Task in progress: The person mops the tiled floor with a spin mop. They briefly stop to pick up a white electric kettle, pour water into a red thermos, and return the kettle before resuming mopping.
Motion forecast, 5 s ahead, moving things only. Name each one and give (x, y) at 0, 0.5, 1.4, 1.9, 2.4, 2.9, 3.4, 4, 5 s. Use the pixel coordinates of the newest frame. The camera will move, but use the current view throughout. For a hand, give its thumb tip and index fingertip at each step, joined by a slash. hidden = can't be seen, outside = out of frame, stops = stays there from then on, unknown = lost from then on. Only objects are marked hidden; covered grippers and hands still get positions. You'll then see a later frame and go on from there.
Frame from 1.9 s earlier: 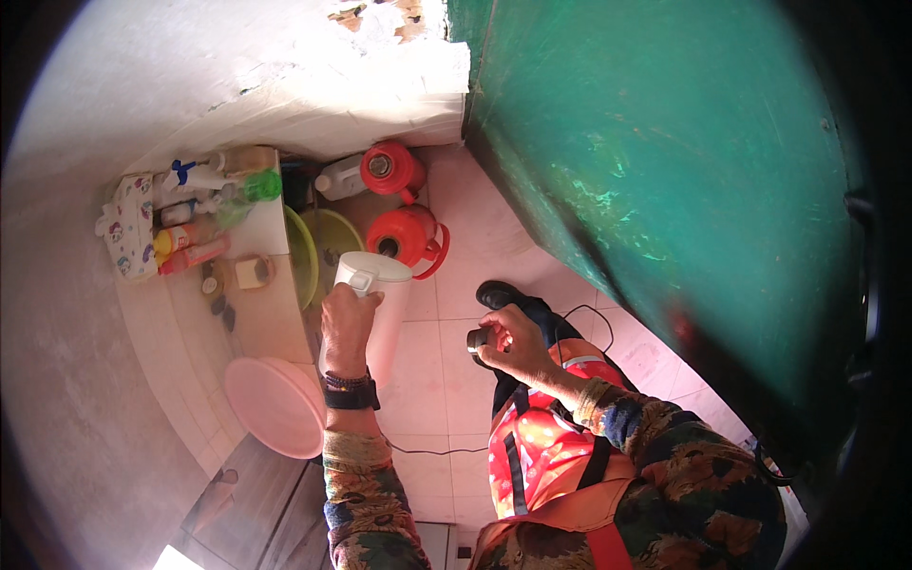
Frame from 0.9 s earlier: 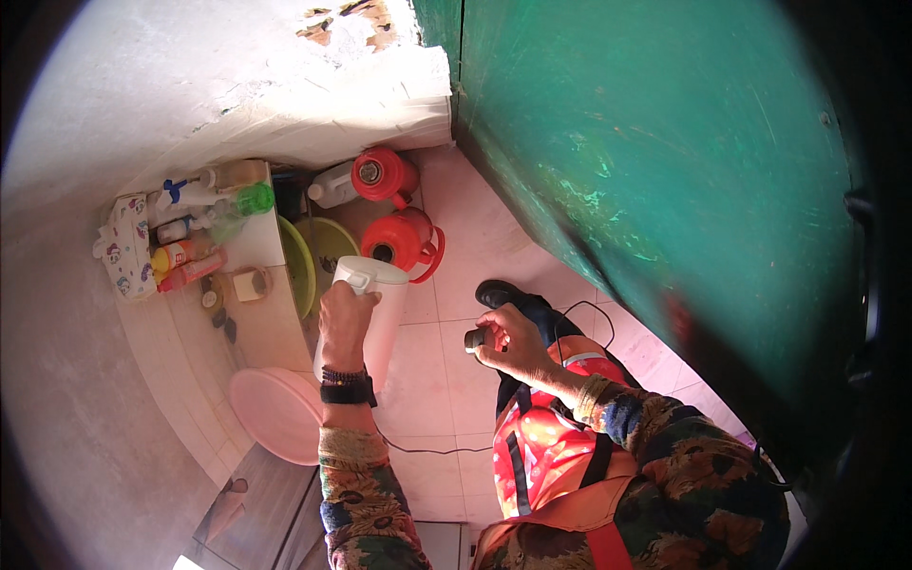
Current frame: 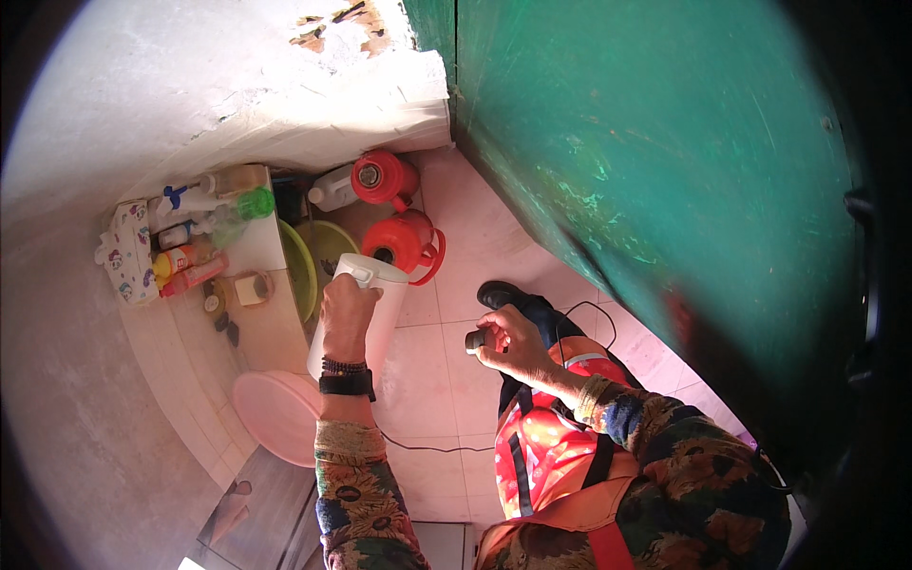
white electric kettle: (366, 311) (365, 310) (379, 370) (385, 427) (393, 425) (384, 467) outside outside (691, 557)
dark thermos stopper: (476, 339) (476, 339) (405, 255) (392, 246) (393, 245) (384, 256) hidden hidden hidden
left hand: (379, 292)/(358, 289) (380, 292)/(358, 289) (402, 414)/(393, 420) (418, 465)/(412, 474) (425, 463)/(419, 473) (425, 495)/(414, 498) outside outside (707, 552)/(707, 541)
right hand: (481, 351)/(483, 325) (482, 349)/(484, 324) (410, 263)/(406, 240) (404, 254)/(391, 239) (415, 259)/(396, 247) (416, 277)/(397, 258) (393, 550)/(379, 525) outside outside

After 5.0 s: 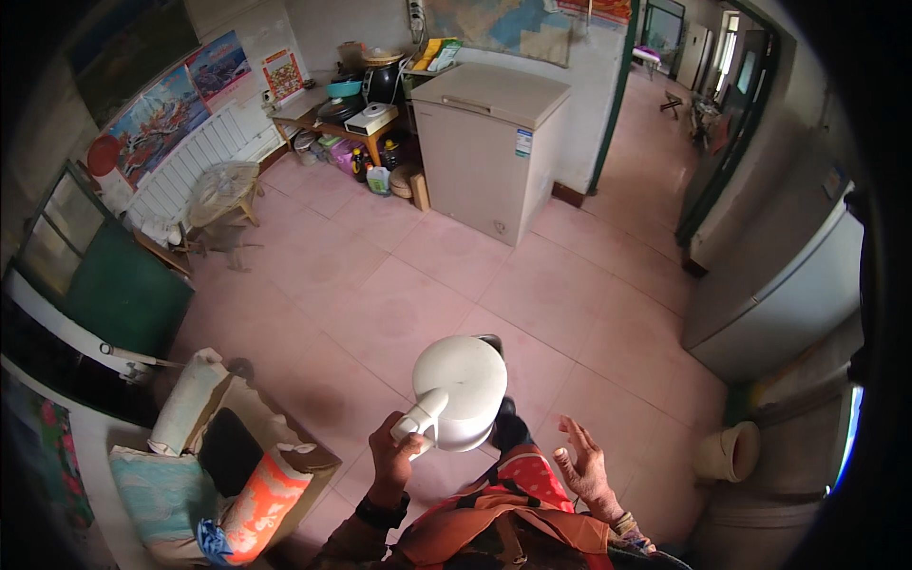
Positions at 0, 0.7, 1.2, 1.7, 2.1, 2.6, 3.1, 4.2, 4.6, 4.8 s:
white electric kettle: (459, 392) (346, 251) (328, 166) (338, 118) (355, 102) (373, 101) (372, 107) (371, 95) stops
left hand: (419, 430)/(417, 432) (308, 265)/(323, 278) (285, 167)/(307, 178) (300, 112)/(318, 118) (325, 93)/(336, 99) (352, 92)/(355, 96) (349, 100)/(353, 105) (353, 93)/(353, 93) (350, 96)/(365, 98) (337, 107)/(356, 106)
right hand: (556, 451)/(569, 418) (450, 226)/(447, 203) (399, 162)/(398, 150) (401, 116)/(405, 109) (383, 102)/(387, 96) (366, 91)/(371, 87) (366, 94)/(371, 90) (365, 94)/(367, 89) (342, 94)/(340, 91) (344, 107)/(337, 106)

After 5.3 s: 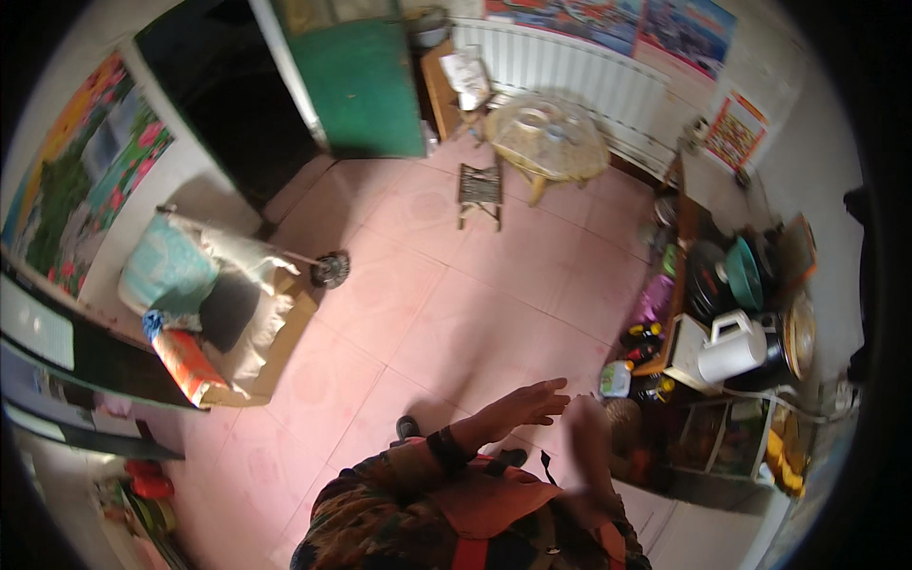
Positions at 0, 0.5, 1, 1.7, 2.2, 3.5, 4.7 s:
spin mop with metal handle: (264, 247) (264, 247) (264, 247) (267, 246) (293, 225) (319, 264) (293, 303)
left hand: (544, 385)/(560, 384) (273, 307)/(285, 296) (218, 252)/(212, 252) (193, 208)/(190, 208) (249, 166)/(246, 170) (80, 157)/(98, 165) (58, 207)/(65, 195)
right hand: (567, 419)/(578, 397) (412, 365)/(415, 343) (367, 299)/(366, 281) (401, 317)/(415, 302) (341, 267)/(346, 259) (366, 263)/(365, 259) (354, 291)/(352, 280)

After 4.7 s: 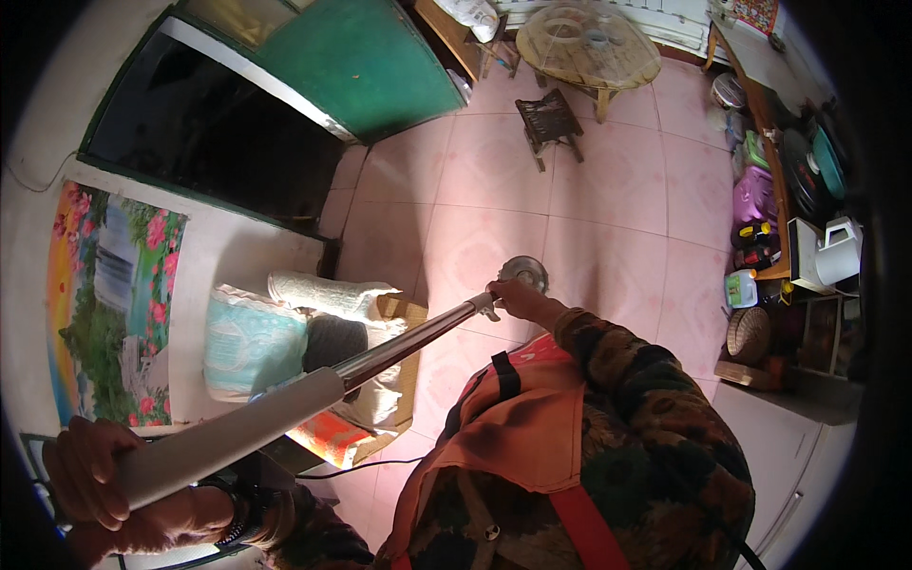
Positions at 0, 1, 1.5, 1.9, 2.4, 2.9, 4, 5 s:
spin mop with metal handle: (420, 336) (440, 321) (453, 335) (457, 334) (443, 336) (446, 252) (488, 334) (462, 365)
left hand: outside/(111, 519) (218, 540)/(193, 483) (279, 559)/(280, 478) (315, 507)/(375, 450) (459, 459)/(436, 439) (469, 313)/(454, 292) (498, 500)/(478, 471) (500, 474)/(496, 462)
right hand: (494, 304)/(488, 293) (494, 269)/(495, 292) (490, 284)/(495, 289) (468, 317)/(470, 314) (440, 400)/(446, 401) (529, 329)/(532, 330) (594, 278)/(594, 284) (485, 433)/(498, 415)

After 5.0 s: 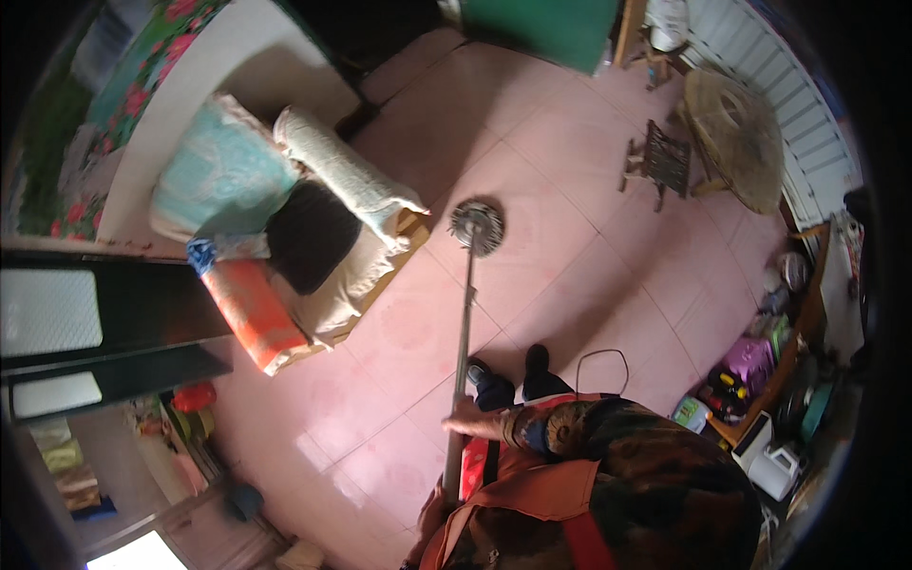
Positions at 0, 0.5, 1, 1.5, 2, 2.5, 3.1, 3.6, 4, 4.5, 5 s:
spin mop with metal handle: (463, 346) (576, 309) (594, 360) (567, 306) (528, 422) (551, 447) (650, 411) (565, 458) (695, 414) (615, 450) (576, 459)
left hand: (452, 485)/(448, 466) (533, 415)/(539, 405) (528, 446)/(531, 433) (541, 426)/(544, 427) (450, 541)/(455, 530) (476, 541)/(483, 524) (606, 492)/(605, 491) (485, 551)/(479, 537) (658, 475)/(657, 464) (557, 527)/(557, 509) (496, 546)/(493, 530)
right hand: (442, 419)/(459, 405) (534, 352)/(538, 343) (554, 363)/(550, 370) (538, 314)/(543, 317) (487, 438)/(489, 442) (509, 456)/(511, 457) (617, 400)/(620, 400) (510, 468)/(499, 486) (661, 406)/(659, 410) (559, 447)/(563, 448) (525, 454)/(518, 466)

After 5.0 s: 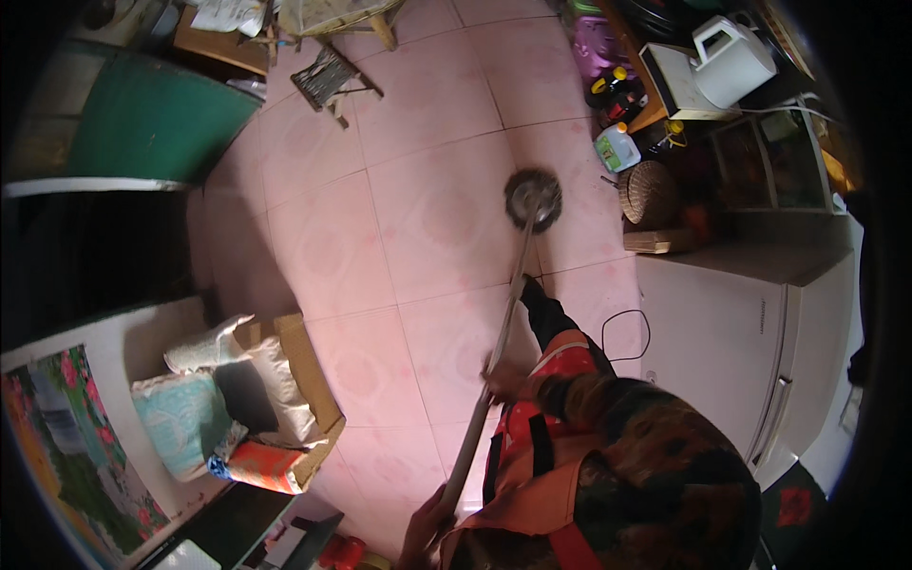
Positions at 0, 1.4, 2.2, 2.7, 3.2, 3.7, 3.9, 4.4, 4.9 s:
spin mop with metal handle: (503, 335) (434, 340) (372, 377) (415, 510) (367, 438) (475, 493) (491, 507) (511, 407) (527, 520)
left hand: (455, 494)/(456, 477) (482, 491)/(477, 468) (426, 472)/(427, 457) (486, 569)/(487, 556) (416, 515)/(416, 499) outside outside (542, 509)/(548, 496) outside
right hand: (475, 373)/(487, 387) (463, 359)/(463, 349) (396, 368)/(407, 366) (448, 506)/(456, 500) (386, 416)/(402, 407) (508, 505)/(526, 508) (510, 516)/(525, 518) (508, 391)/(517, 396) (529, 538)/(541, 542)

